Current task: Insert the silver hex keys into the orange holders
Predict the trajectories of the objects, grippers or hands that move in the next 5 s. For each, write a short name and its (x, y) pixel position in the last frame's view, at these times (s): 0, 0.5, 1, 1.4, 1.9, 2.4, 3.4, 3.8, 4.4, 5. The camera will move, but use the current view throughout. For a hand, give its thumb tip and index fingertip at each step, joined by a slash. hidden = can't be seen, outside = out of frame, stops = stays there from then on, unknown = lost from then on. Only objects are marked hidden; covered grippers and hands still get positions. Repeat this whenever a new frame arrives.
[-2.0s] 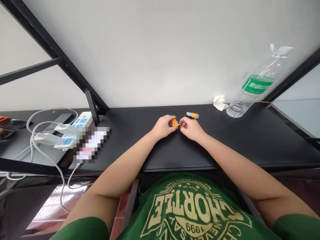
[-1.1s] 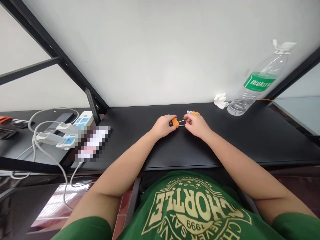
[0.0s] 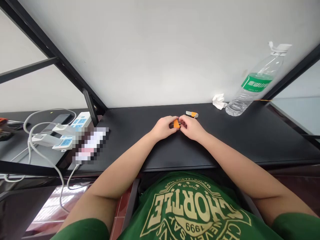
small silver hex key: hidden hidden hidden hidden hidden hidden (180, 121) (181, 120) (180, 127) hidden
left hand: (177, 128)/(180, 120) (174, 126)/(175, 117) (179, 128)/(181, 118) (173, 126)/(174, 116) (176, 127)/(176, 116) (179, 129)/(180, 120) (180, 130)/(178, 121) (178, 129)/(180, 118) (175, 125)/(173, 115) (180, 131)/(179, 120)
right hand: (182, 126)/(180, 124) (185, 128)/(188, 126) (181, 126)/(182, 124) (190, 125)/(189, 125) (182, 127)/(182, 124) (184, 126)/(181, 123) (182, 124)/(180, 123) (185, 125)/(183, 122) (184, 131)/(184, 129) (181, 124)/(180, 122)

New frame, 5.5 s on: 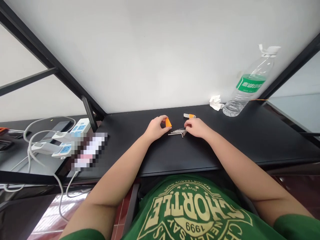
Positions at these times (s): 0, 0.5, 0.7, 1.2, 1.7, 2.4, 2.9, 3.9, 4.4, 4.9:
orange hex key holder: (168, 123) (169, 124) (168, 124) (169, 123) (169, 123) (171, 124) (167, 123) (171, 127) (174, 129) (168, 124)
large silver hex key: (175, 134) (175, 134) (176, 138) (179, 123) (178, 124) (173, 130) (170, 129) (174, 131) (177, 133) (171, 130)
medium silver hex key: (177, 133) (177, 133) (177, 133) (177, 133) (177, 133) (178, 132) (176, 131) (177, 129) (177, 130) (170, 128)
left hand: (170, 128)/(169, 118) (171, 129)/(170, 119) (170, 129)/(169, 120) (171, 128)/(168, 120) (172, 129)/(169, 119) (171, 130)/(173, 119) (168, 129)/(168, 120) (172, 132)/(173, 123) (175, 134)/(175, 130) (169, 130)/(170, 120)
right hand: (189, 128)/(186, 129) (183, 134)/(183, 134) (183, 137)/(184, 138) (186, 123)/(183, 123) (186, 122)/(182, 124) (181, 131)/(181, 132) (183, 133)/(182, 134) (183, 128)/(178, 130) (181, 132)/(178, 130) (183, 131)/(182, 131)

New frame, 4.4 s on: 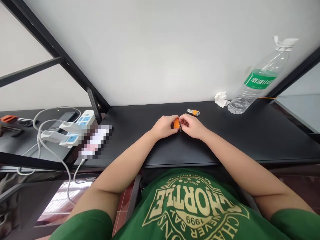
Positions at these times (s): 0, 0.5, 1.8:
orange hex key holder: (177, 123) (170, 119) (176, 123)
large silver hex key: (179, 128) (173, 124) (180, 127)
medium silver hex key: (180, 125) (173, 122) (179, 125)
left hand: (177, 129)/(178, 125) (171, 125)/(173, 115) (177, 128)/(178, 119)
right hand: (183, 127)/(180, 125) (185, 126)/(185, 127) (186, 121)/(182, 120)

